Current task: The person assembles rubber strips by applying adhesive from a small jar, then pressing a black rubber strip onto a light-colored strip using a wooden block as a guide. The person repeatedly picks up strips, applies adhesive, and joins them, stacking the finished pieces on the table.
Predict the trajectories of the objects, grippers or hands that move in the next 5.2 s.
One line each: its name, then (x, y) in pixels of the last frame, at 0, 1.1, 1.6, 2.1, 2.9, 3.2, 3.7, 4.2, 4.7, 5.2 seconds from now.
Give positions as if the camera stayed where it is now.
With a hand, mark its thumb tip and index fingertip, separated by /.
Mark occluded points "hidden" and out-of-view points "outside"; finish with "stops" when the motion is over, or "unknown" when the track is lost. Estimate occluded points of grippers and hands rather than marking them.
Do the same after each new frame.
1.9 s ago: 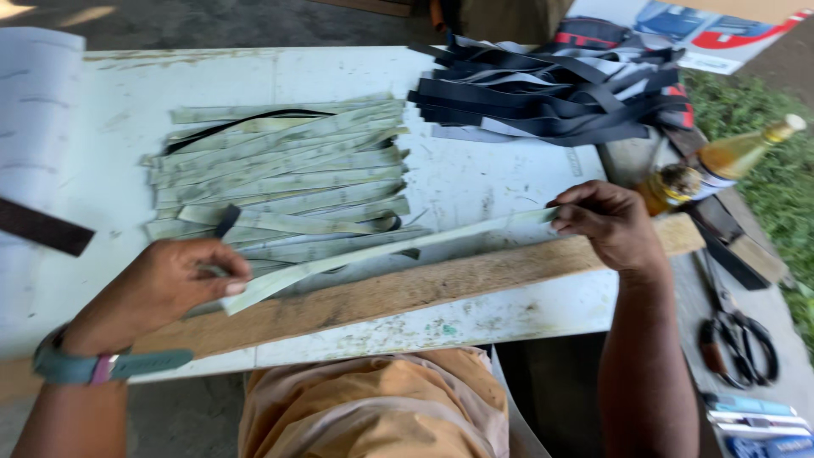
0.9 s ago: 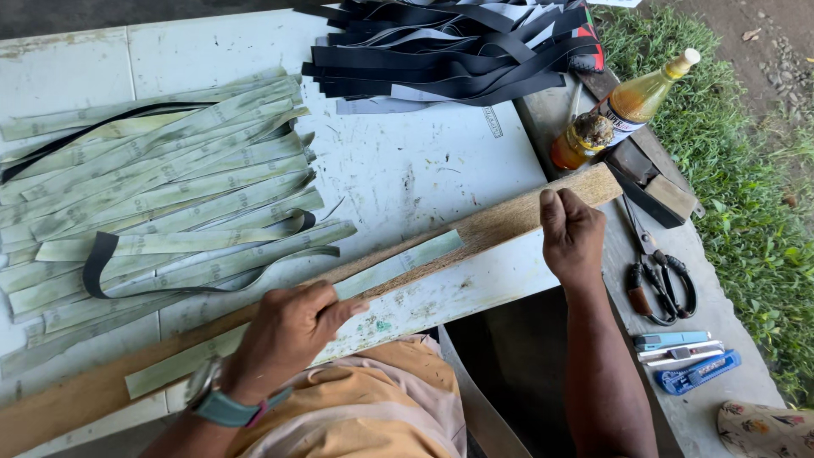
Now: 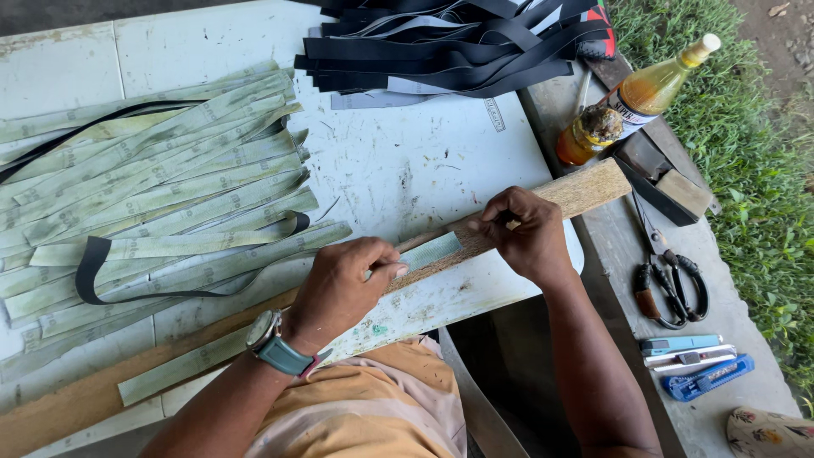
long rubber strip, pale green on one side and black on the other: (295, 316) (291, 315) (307, 322) (338, 306) (288, 281) (319, 299) (351, 299) (349, 300) (337, 290) (331, 287)
left hand: (403, 265)/(395, 255) (422, 255)/(439, 239) (419, 228)/(417, 213) (395, 174)/(406, 174) (123, 321)/(124, 314) (152, 345)/(161, 338) (236, 341)/(231, 331) (483, 240)/(487, 221) (468, 233)/(483, 228) (459, 239)/(475, 233)
right hand: (474, 223)/(483, 218) (462, 239)/(456, 221) (436, 229)/(443, 199) (407, 265)/(394, 205) (487, 228)/(480, 222) (484, 232)/(481, 225) (507, 239)/(504, 217) (530, 216)/(522, 204) (505, 231)/(496, 220) (512, 242)/(511, 190)

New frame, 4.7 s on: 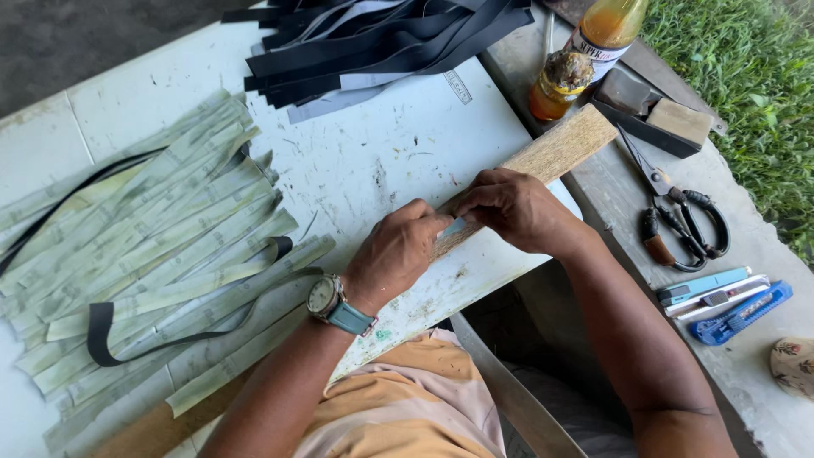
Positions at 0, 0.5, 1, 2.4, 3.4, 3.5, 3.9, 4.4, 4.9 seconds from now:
long rubber strip, pale green on one side and black on the other: (312, 318) (301, 321) (297, 323) (316, 316) (314, 309) (317, 305) (321, 309) (341, 290) (345, 291)
left hand: (432, 230)/(447, 220) (423, 238)/(439, 228) (420, 237)/(431, 228) (445, 235)/(457, 224) (420, 254)/(422, 255) (421, 254)/(422, 250) (400, 265)/(406, 260) (397, 269)/(399, 269) (379, 286)/(386, 271)
right hand: (472, 217)/(459, 209) (477, 230)/(460, 180) (473, 239)/(450, 191) (497, 249)/(475, 195) (515, 225)/(489, 183) (493, 256)/(463, 213) (481, 263)/(447, 222) (475, 262)/(432, 227) (466, 274)/(422, 236)

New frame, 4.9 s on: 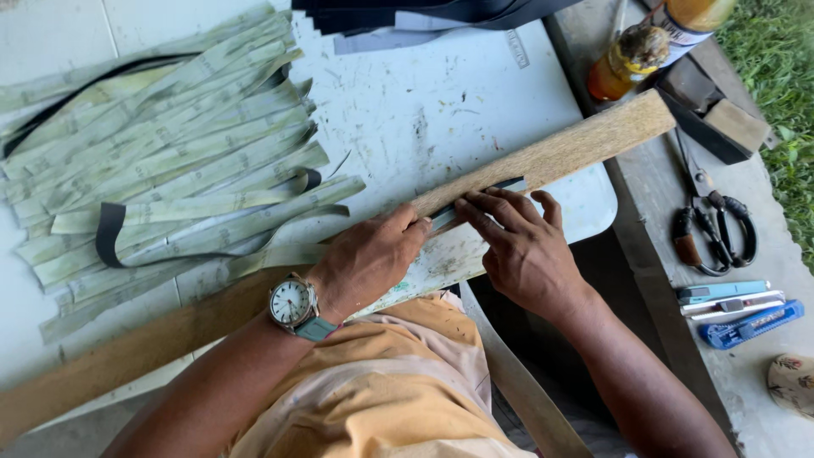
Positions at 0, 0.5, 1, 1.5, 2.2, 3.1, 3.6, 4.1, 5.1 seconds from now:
long rubber strip, pale green on one side and black on the other: (375, 242) (376, 245) (374, 259) (379, 270) (386, 259) (384, 280) (370, 255) (357, 250) (377, 241)
left hand: (412, 243)/(421, 229) (406, 245)/(408, 243) (383, 275)/(377, 230) (360, 285)/(354, 245) (382, 268)/(359, 224) (349, 303)/(340, 251) (254, 310)/(253, 293) (217, 307)/(217, 292) (412, 237)/(416, 235)
right hand: (499, 248)/(464, 201) (488, 249)/(441, 210) (473, 244)/(480, 208) (425, 247)/(417, 246) (400, 282)/(402, 278) (488, 188)/(483, 188) (536, 166)/(541, 156) (521, 210)/(520, 188) (489, 249)/(457, 206)

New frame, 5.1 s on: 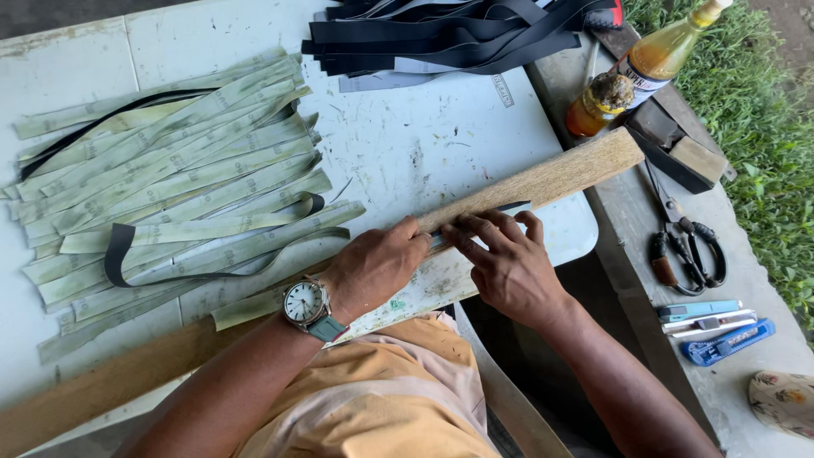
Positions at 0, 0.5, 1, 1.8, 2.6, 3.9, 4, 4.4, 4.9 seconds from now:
long rubber strip, pale green on one side and black on the other: (375, 258) (382, 261) (378, 260) (387, 248) (440, 228) (421, 250) (415, 240) (431, 237) (437, 234)
left hand: (409, 255)/(412, 252) (400, 260)/(399, 264) (383, 267)/(385, 268) (374, 267)/(385, 257) (430, 243)/(433, 243) (395, 266)/(400, 248) (374, 255)/(385, 246) (412, 244)/(415, 236) (395, 263)/(396, 261)
right hand: (481, 266)/(450, 225) (472, 269)/(438, 231) (456, 273)/(421, 237) (521, 221)/(505, 208) (496, 258)/(469, 227) (456, 274)/(434, 227) (458, 271)/(437, 224) (464, 273)/(439, 226) (462, 275)/(429, 230)

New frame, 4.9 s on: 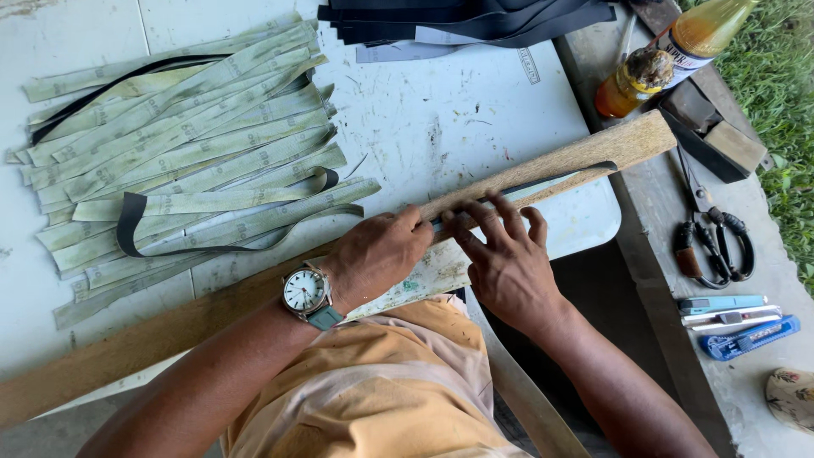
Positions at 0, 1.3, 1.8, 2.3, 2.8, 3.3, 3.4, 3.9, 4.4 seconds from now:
left hand: (411, 244)/(413, 242) (393, 239)/(396, 221) (368, 256)/(383, 240) (359, 254)/(382, 236) (362, 256)/(366, 253) (352, 266)/(359, 262) (349, 270)/(358, 263) (334, 287)/(346, 273) (326, 287)/(335, 275)
right hand: (479, 260)/(448, 212) (453, 268)/(425, 220) (457, 270)/(425, 220) (453, 267)/(423, 223) (439, 268)/(409, 230) (429, 271)/(397, 233) (427, 272)/(393, 235) (399, 288)/(369, 249) (381, 299)/(358, 252)

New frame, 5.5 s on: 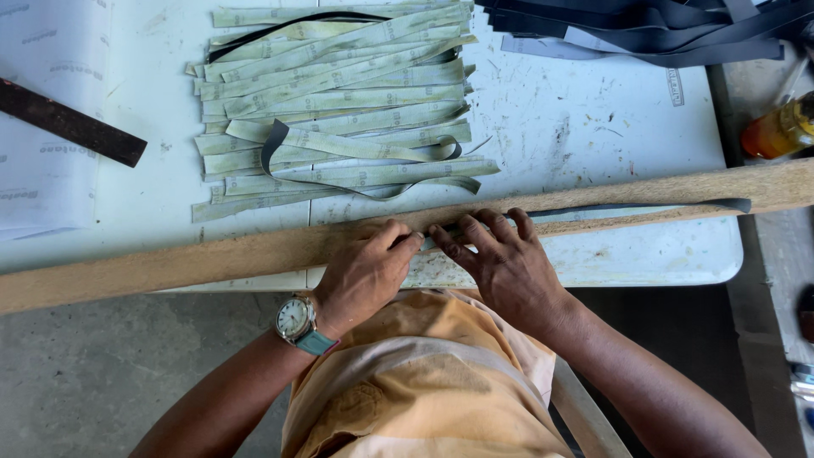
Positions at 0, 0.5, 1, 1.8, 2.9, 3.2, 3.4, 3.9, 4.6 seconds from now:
long rubber strip, pale green on one side and black on the other: (570, 211) (557, 217) (567, 217) (565, 217) (525, 213) (529, 212) (525, 214) (524, 214) (544, 230)
left hand: (405, 259)/(416, 240) (422, 266)/(409, 235) (427, 256)/(416, 239) (423, 237)/(420, 230) (423, 236)/(414, 208) (430, 242)/(422, 201) (427, 247)/(417, 207) (411, 229)/(409, 191) (452, 216)/(426, 154)
right hand: (467, 258)/(429, 227) (456, 257)/(449, 243) (458, 253)/(450, 190) (464, 246)/(459, 210) (458, 247)/(445, 191) (458, 240)/(453, 182) (461, 236)/(459, 176) (457, 231)/(462, 172) (465, 212)/(478, 148)

